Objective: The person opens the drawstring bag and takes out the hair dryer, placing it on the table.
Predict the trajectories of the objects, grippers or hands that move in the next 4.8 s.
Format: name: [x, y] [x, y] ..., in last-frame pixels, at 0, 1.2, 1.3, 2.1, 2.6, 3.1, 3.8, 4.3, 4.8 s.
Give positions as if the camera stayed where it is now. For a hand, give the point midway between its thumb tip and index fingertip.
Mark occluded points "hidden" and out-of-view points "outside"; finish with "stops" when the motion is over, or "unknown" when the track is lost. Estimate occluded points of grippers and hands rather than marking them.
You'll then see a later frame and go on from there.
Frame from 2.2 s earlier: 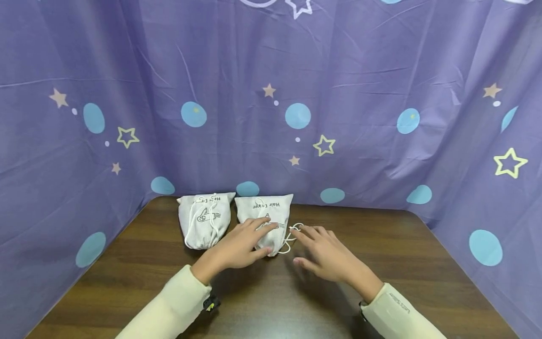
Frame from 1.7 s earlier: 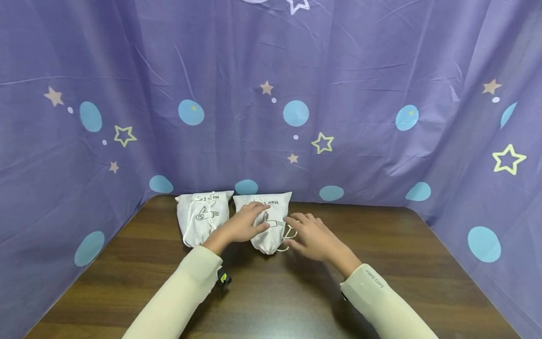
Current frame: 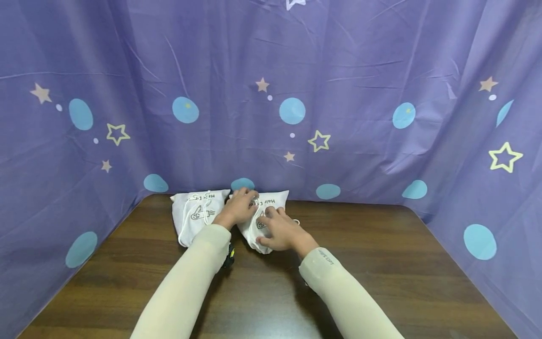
white drawstring bag with hair dryer print: [261, 218] [263, 220] [264, 220] [271, 224] [277, 228] [282, 233] [286, 237] [286, 241] [284, 245]
left hand: [251, 201] [255, 204] [256, 204] [264, 208] [270, 211] [276, 213] [280, 218] [279, 223] [277, 227]
right hand: [250, 230] [255, 234] [257, 234] [265, 239] [272, 243] [278, 247] [282, 253] [281, 259] [281, 265]

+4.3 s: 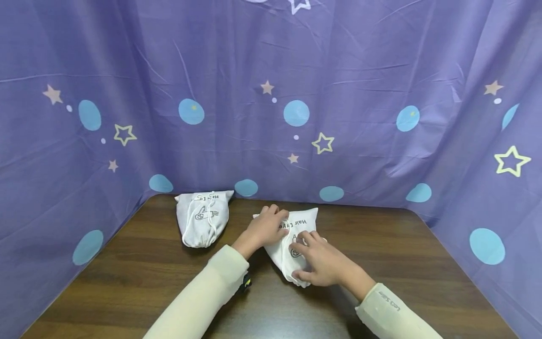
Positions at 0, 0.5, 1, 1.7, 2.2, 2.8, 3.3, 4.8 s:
white drawstring bag with hair dryer print: [289, 242] [287, 246] [286, 250] [287, 250] [287, 250] [287, 242] [288, 234] [288, 222]
left hand: [282, 224] [280, 228] [279, 232] [278, 231] [277, 229] [272, 220] [278, 227] [277, 219]
right hand: [284, 260] [284, 266] [283, 271] [289, 284] [288, 275] [287, 263] [287, 245] [283, 217]

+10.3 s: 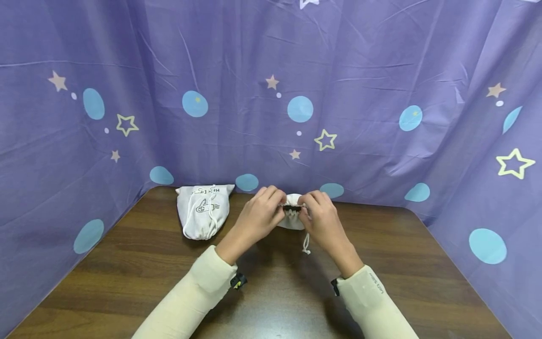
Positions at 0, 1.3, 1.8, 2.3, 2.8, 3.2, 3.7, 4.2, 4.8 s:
left hand: [275, 205] [271, 204] [267, 203] [267, 202] [264, 203] [262, 201] [259, 199] stops
right hand: [296, 207] [303, 205] [305, 208] [306, 207] [308, 206] [312, 206] [316, 205] stops

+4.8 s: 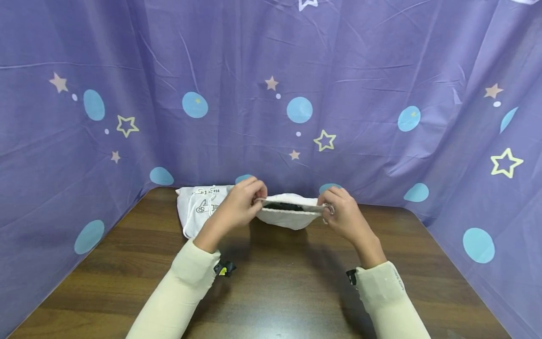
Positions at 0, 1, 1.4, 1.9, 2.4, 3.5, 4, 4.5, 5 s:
white drawstring bag with hair dryer print: [290, 211] [293, 212] [294, 213] [299, 212] [294, 215] [293, 226] [293, 228] [292, 224] [292, 223]
black hair dryer: [286, 206] [287, 209] [287, 211] hidden hidden hidden hidden [296, 253] [296, 253]
left hand: [255, 200] [256, 204] [259, 207] [266, 214] [272, 227] [272, 251] [272, 257] [275, 242] [274, 234]
right hand: [318, 207] [325, 207] [324, 208] [329, 211] [331, 220] [328, 243] [326, 250] [328, 242] [316, 244]

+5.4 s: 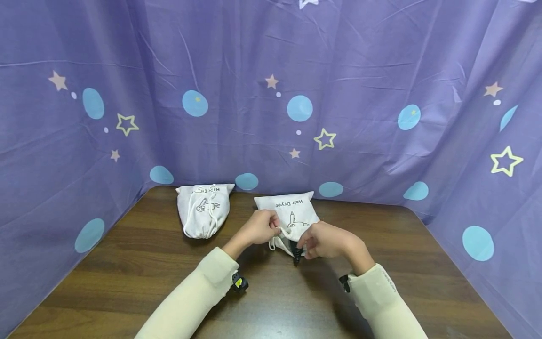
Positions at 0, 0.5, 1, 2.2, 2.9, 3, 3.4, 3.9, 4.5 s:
black hair dryer: [295, 250] [295, 245] [292, 241] [312, 244] [312, 241] [313, 242] [317, 239] [327, 235] [329, 233]
left hand: [272, 230] [268, 232] [267, 236] [270, 240] [258, 220] [256, 219] [251, 224] [246, 222] [253, 228]
right hand: [298, 253] [287, 244] [283, 239] [310, 245] [306, 244] [307, 243] [313, 240] [322, 237] [323, 235]

